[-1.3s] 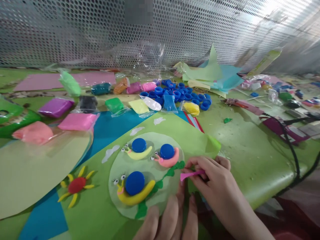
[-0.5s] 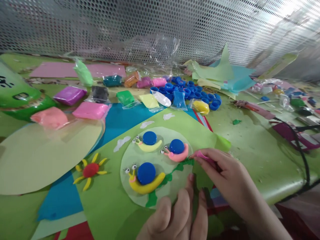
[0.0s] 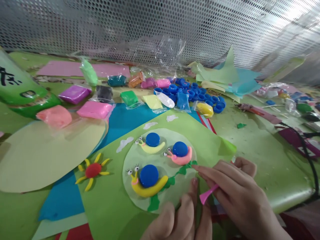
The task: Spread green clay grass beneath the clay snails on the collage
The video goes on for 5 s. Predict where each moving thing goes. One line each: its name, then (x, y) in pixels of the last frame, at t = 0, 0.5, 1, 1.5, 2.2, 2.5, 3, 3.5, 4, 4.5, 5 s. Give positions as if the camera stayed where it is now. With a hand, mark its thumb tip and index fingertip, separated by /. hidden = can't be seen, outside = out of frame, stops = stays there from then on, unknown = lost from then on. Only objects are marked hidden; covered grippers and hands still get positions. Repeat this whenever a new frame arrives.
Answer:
pink plastic sculpting tool: (214, 189) (210, 182) (210, 179) (205, 162) (198, 163) (197, 165) (202, 167) (199, 166) (203, 169) (226, 134) (231, 134)
left hand: (202, 225)/(206, 205) (201, 219)/(206, 201) (201, 223)/(206, 202) (197, 219)/(204, 201) outside/(207, 202) outside/(208, 201) outside/(209, 201) outside/(210, 201) outside/(207, 200) outside/(196, 203) outside/(195, 203)
right hand: (208, 176)/(195, 172) (209, 172)/(194, 165) (210, 172)/(194, 165) (228, 186)/(205, 160) (211, 192)/(196, 163) (220, 196)/(196, 165) (224, 196)/(200, 167) (213, 196)/(197, 168) (227, 200)/(203, 171) (233, 145)/(217, 131) (232, 129)/(232, 118)

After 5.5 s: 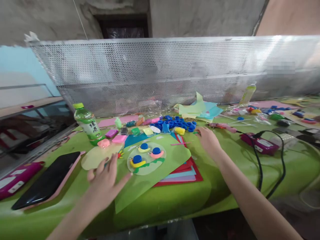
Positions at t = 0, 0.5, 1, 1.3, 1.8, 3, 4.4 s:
small lump of green clay: (197, 133) (152, 139) (150, 147) (151, 146) (162, 136) (167, 137) (169, 137)
left hand: (128, 171)/(118, 153) (147, 144)/(145, 132) (147, 148)/(149, 145) (146, 146)/(148, 146) (146, 145)/(149, 144) (146, 154)/(152, 153) (149, 157)/(153, 153)
right hand: (191, 135)/(192, 131) (151, 137)/(151, 138) (150, 147)/(150, 147) (147, 150)/(147, 149) (161, 135)/(155, 135) (162, 137)/(160, 141) (163, 136)/(164, 141)

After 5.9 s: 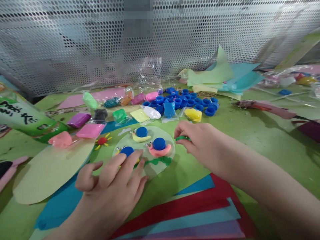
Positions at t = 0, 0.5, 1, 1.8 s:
left hand: (136, 181)/(145, 169) (148, 184)/(151, 169) (148, 176)/(150, 171) (153, 186)/(152, 173)

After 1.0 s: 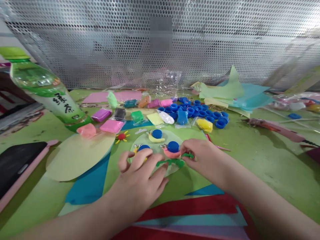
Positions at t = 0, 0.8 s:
left hand: (166, 172)/(167, 168) (170, 181)/(168, 171)

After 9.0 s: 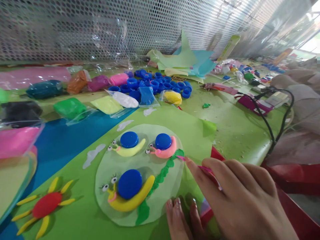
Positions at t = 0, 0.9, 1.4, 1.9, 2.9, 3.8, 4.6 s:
pink plastic sculpting tool: (202, 169) hidden hidden (209, 118) stops
small lump of green clay: (206, 105) (206, 105) (206, 105) (205, 105) (150, 200) (153, 209) (145, 145)
left hand: (179, 215)/(179, 205) (182, 213)/(181, 197) unknown

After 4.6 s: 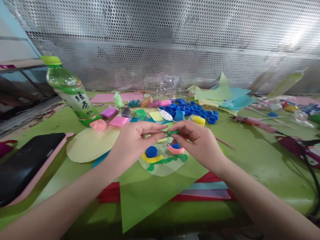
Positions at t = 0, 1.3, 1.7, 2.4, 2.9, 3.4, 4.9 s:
small lump of green clay: (171, 133) (187, 136) (183, 144) (169, 156) (167, 146) (185, 143) (170, 155)
left hand: (165, 134)/(166, 126) (154, 146)/(159, 135) (157, 151)/(164, 139) (163, 148)/(161, 144) (168, 147)/(165, 119) (170, 146)/(161, 126) (176, 153)/(172, 154)
right hand: (173, 135)/(167, 131) (181, 135)/(176, 135) (182, 144)/(169, 141) (171, 152)/(165, 156) (170, 147)/(168, 151) (176, 150)/(168, 134) (169, 153)/(165, 150)

